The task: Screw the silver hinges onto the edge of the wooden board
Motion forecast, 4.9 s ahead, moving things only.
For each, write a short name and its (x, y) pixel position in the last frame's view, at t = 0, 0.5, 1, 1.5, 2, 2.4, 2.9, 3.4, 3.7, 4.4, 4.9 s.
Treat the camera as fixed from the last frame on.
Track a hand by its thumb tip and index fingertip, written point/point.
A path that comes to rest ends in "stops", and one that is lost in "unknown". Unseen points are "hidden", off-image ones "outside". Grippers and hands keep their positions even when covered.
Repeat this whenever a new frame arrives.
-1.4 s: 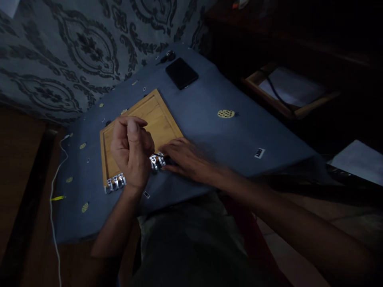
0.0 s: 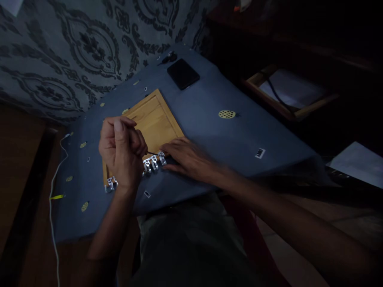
yellow-handled screwdriver: (147, 152) (150, 151) (148, 152) (150, 152) (144, 147) (146, 148) (146, 144) (154, 146) (157, 149) (145, 150) (137, 152)
left hand: (121, 111)/(131, 129) (127, 112)/(135, 130) (131, 115)/(135, 131) (134, 116)/(139, 130) (151, 139)/(155, 128) (149, 137)/(152, 126) (161, 138)/(168, 137) (141, 115)/(144, 156) (120, 97)/(140, 150) (145, 110)/(148, 155) (83, 86)/(105, 149)

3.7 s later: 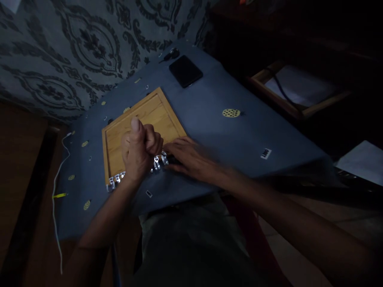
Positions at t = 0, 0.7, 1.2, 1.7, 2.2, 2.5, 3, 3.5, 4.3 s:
yellow-handled screwdriver: (159, 149) (148, 151) (139, 152) (149, 153) (153, 153) (154, 153) (150, 149) (158, 147) hidden
left hand: (122, 96)/(142, 150) (147, 109)/(150, 155) (82, 84)/(106, 150) (105, 97)/(126, 151) (114, 100)/(132, 149) (109, 96)/(134, 150) (151, 119)/(155, 142) (157, 105)/(171, 120) (146, 105)/(159, 116)

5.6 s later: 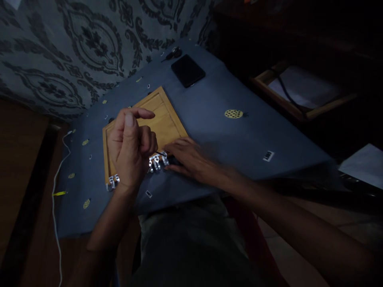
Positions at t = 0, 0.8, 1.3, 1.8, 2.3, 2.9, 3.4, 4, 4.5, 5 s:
left hand: (136, 104)/(152, 119) (151, 111)/(164, 122) (137, 109)/(148, 120) (134, 110)/(146, 122) (144, 112)/(154, 123) (151, 109)/(158, 119) (145, 104)/(152, 115) (117, 120)/(127, 131) (89, 140)/(105, 141) (39, 154)/(61, 155)

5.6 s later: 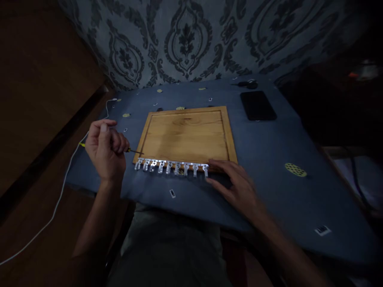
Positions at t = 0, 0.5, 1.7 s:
yellow-handled screwdriver: (127, 150) (119, 135) (124, 132)
left hand: (111, 117)/(114, 127) (101, 117)/(106, 122) (126, 125)/(120, 129)
right hand: (207, 178)/(207, 163) (215, 171)/(214, 161) (228, 158)/(229, 155)

